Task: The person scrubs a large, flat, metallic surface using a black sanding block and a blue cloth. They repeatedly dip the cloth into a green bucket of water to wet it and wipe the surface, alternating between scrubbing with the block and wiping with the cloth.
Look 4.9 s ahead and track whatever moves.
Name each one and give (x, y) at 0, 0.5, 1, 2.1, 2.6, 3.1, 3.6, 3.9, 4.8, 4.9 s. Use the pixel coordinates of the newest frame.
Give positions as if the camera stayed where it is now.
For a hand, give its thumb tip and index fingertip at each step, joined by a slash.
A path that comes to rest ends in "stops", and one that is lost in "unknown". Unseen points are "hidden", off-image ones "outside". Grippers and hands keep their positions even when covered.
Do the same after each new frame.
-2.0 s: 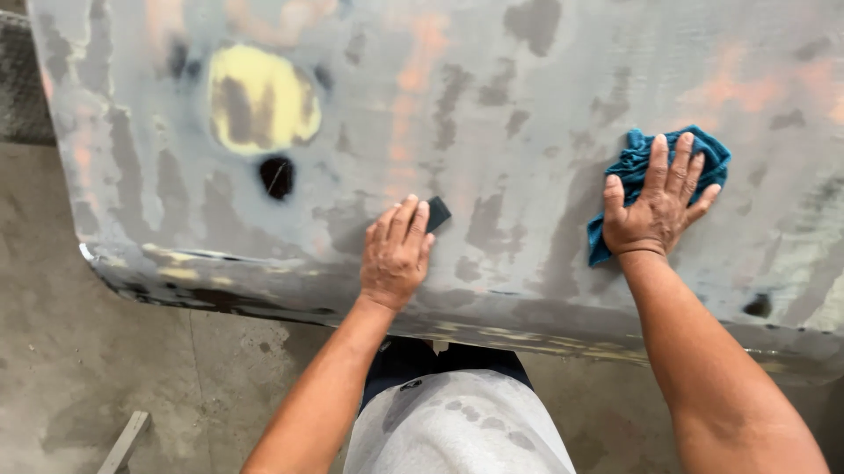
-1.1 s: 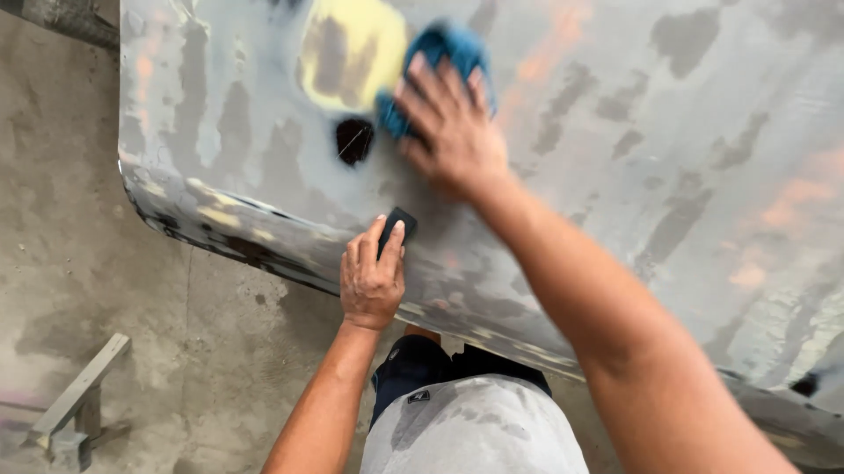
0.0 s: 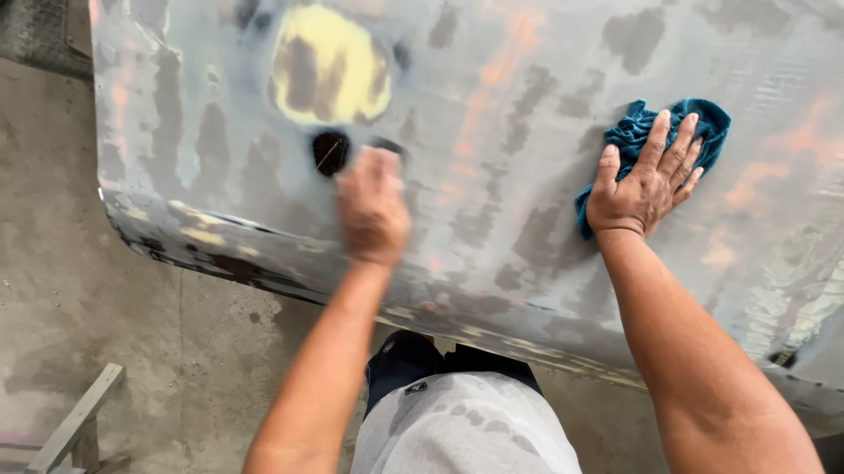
black sanding block: (382, 157) (432, 178) (471, 187) (324, 205) (509, 249) (568, 266) (550, 230) (413, 188) (485, 284) (436, 265)
blue cloth: (655, 151) (652, 150) (652, 153) (411, 220) (659, 204) (665, 204) (657, 210) (677, 225) (686, 297) (648, 275)
left hand: (388, 181)/(389, 148) (428, 198)/(434, 170) (466, 215)/(476, 187) (337, 219)/(323, 193) (497, 272)/(517, 247) (540, 276)/(565, 255) (537, 257)/(556, 227) (421, 208)/(417, 181) (465, 296)/(476, 266) (427, 286)/(439, 257)
right hand: (611, 148)/(667, 110) (604, 149)/(658, 113) (604, 152)/(658, 113) (400, 270)/(390, 223) (626, 209)/(674, 176) (627, 208)/(671, 173) (622, 214)/(664, 177) (641, 227)/(689, 192) (652, 285)/(714, 269) (601, 269)/(658, 242)

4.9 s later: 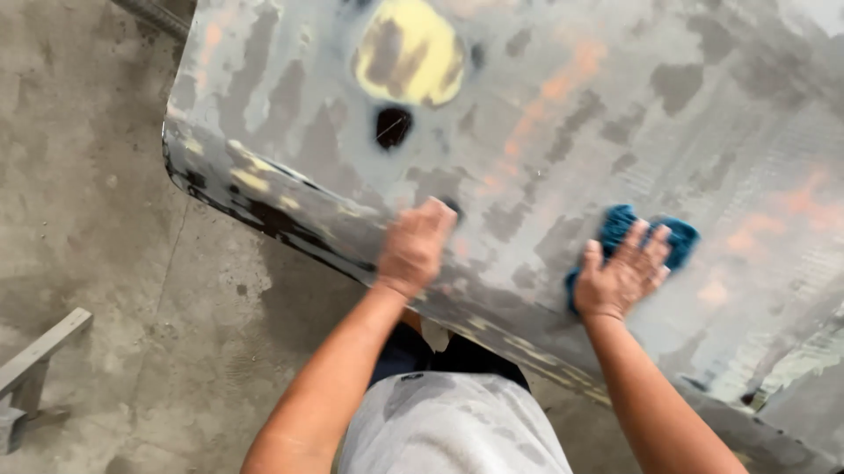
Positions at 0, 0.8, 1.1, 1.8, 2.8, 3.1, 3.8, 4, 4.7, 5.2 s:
black sanding block: (443, 216) (418, 187) (349, 50) (360, 33) (334, 83) (333, 95) (369, 152) (185, 69) (248, 139) (279, 130)
blue cloth: (633, 250) (485, 104) (485, 40) (476, 2) (496, 5) (497, 7) (493, 2) (505, 3) (442, 179) (507, 134)
left hand: (433, 235)/(447, 208) (396, 200)/(409, 170) (353, 82)/(349, 45) (348, 66)/(367, 33) (330, 109)/(341, 82) (326, 120)/(334, 88) (347, 168)/(367, 146) (202, 89)/(184, 61) (263, 157)/(249, 129) (286, 133)/(292, 140)
right hand: (591, 243)/(644, 221) (452, 124)/(467, 72) (442, 61)/(466, 8) (441, 20)/outside (462, 24)/outside (462, 25)/outside (458, 18)/outside (458, 15)/outside (428, 210)/(429, 160) (476, 149)/(504, 105)

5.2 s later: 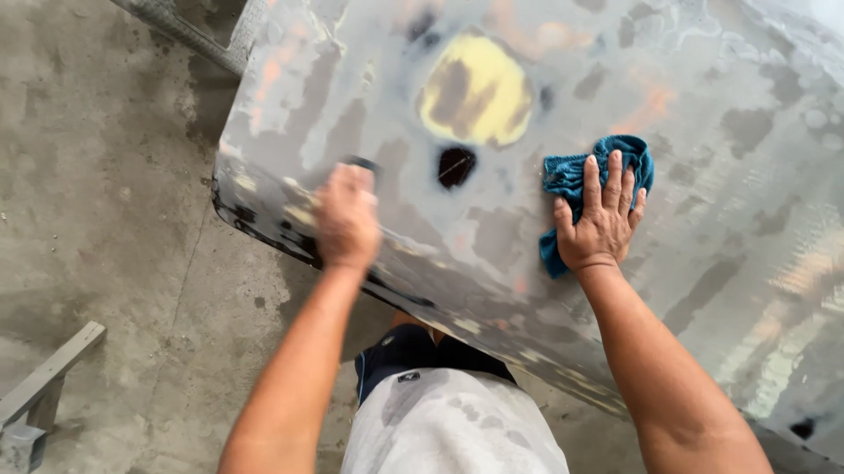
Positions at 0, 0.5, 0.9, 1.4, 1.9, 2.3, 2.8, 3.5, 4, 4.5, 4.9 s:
black sanding block: (359, 175) (441, 221) (517, 288) (408, 225) (318, 181) (340, 185) (409, 135) outside outside outside outside
blue cloth: (593, 188) (594, 180) (596, 184) (595, 180) (568, 190) (458, 226) (533, 63) (537, 43) (539, 30) (541, 25) (537, 32)
left hand: (368, 181)/(368, 183) (427, 241)/(447, 216) (496, 305)/(519, 282) (411, 250)/(412, 220) (330, 199)/(320, 173) (337, 205)/(339, 176) (385, 157)/(412, 136) outside outside outside outside
right hand: (558, 200)/(591, 158) (558, 192)/(589, 150) (560, 196)/(591, 154) (559, 192)/(591, 151) (503, 218)/(552, 169) (445, 255)/(443, 210) (489, 62)/(533, 15) (494, 41)/outside (497, 34)/outside (500, 25)/outside (500, 31)/outside

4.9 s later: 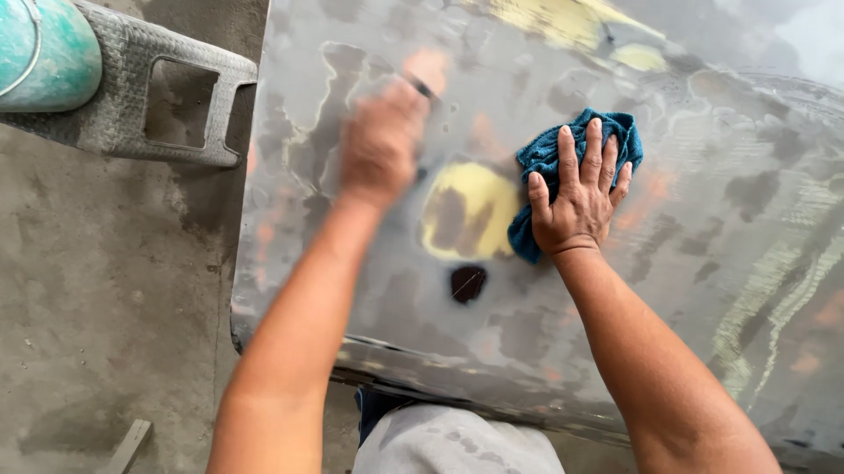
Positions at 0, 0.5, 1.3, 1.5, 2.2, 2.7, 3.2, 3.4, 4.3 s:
black sanding block: (417, 96) (459, 163) (329, 197) (388, 268) (376, 294) (370, 300) (352, 335) (314, 361) (217, 291)
blue cloth: (575, 170) (580, 168) (589, 162) (540, 108) (477, 199) (667, 240) (518, 278) (621, 336) (431, 191)
left hand: (410, 119)/(424, 97) (446, 186)/(464, 160) (334, 218)/(327, 188) (391, 289)/(388, 261) (381, 315)/(377, 288) (379, 318)/(370, 292) (359, 345)/(344, 319) (325, 369)/(309, 348) (222, 306)/(210, 281)
right hand: (534, 174)/(564, 130) (537, 174)/(569, 130) (535, 168)/(571, 117) (483, 117)/(520, 61) (461, 246)/(457, 191) (610, 240)/(670, 214) (498, 327)/(496, 278) (585, 364)/(603, 316) (368, 219)/(392, 157)

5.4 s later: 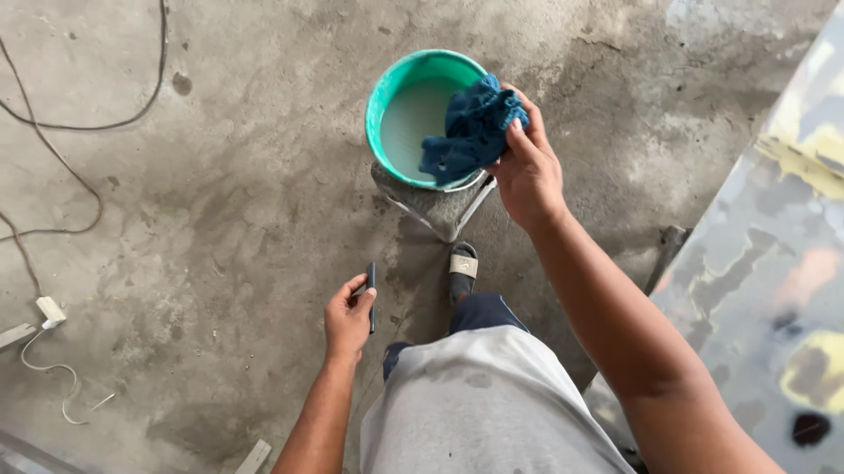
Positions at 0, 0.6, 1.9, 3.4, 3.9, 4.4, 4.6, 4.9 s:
black sanding block: (369, 295) (349, 226) (300, 180) (292, 180) (283, 166) (283, 153) (283, 150) (290, 153)
blue cloth: (475, 132) (213, 32) stops
left hand: (373, 290)/(369, 276) (349, 219)/(350, 207) (287, 181)/(304, 177) (289, 173)/(295, 170) (282, 166)/(284, 162) (280, 159)/(286, 143) stops
right hand: (517, 122)/(509, 89) (507, 217)/(509, 214) (320, 170)/(328, 169) (310, 169)/(312, 167) (297, 161)/(311, 143) (293, 151)/(308, 130) stops

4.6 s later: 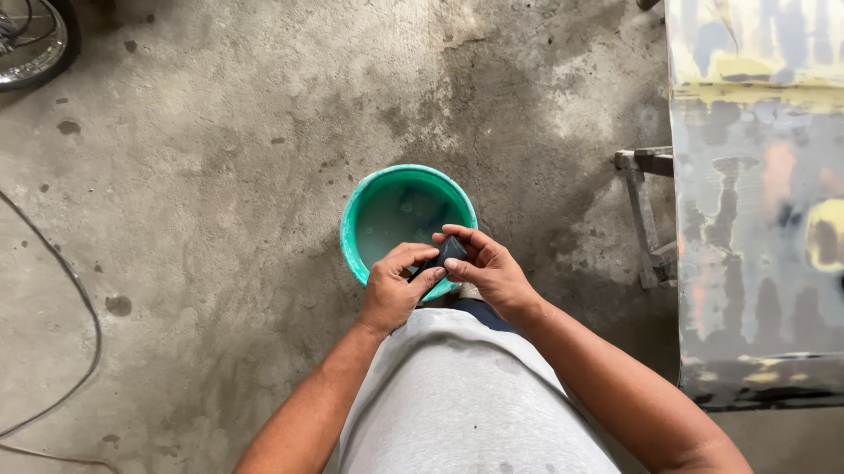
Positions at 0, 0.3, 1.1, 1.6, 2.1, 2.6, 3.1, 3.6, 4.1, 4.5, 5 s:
black sanding block: (439, 262) (444, 261) (459, 277) (453, 294) (426, 256) (409, 226) (416, 247) (420, 258) (394, 279) (426, 275) (393, 261)
blue cloth: (425, 211) (425, 211) hidden hidden (480, 211) (417, 204) (437, 213) (446, 228) (445, 248) (429, 252) (416, 256)
left hand: (443, 272)/(439, 254) (444, 270)/(442, 254) (463, 287)/(456, 278) (455, 301)/(450, 297) (427, 251)/(422, 250) (406, 220)/(406, 218) (409, 236)/(409, 235) (416, 249)/(415, 249) (392, 267)/(390, 268) (420, 255)/(420, 244) (396, 256)/(391, 253)
right hand: (451, 262)/(445, 230) (453, 263)/(447, 229) (472, 255)/(468, 225) (501, 243)/(499, 235) (488, 239)/(473, 225) (408, 197)/(406, 189) (427, 208)/(426, 202) (437, 205)/(436, 226) (442, 228)/(446, 234) (447, 229)/(445, 216) (426, 232)/(425, 224)

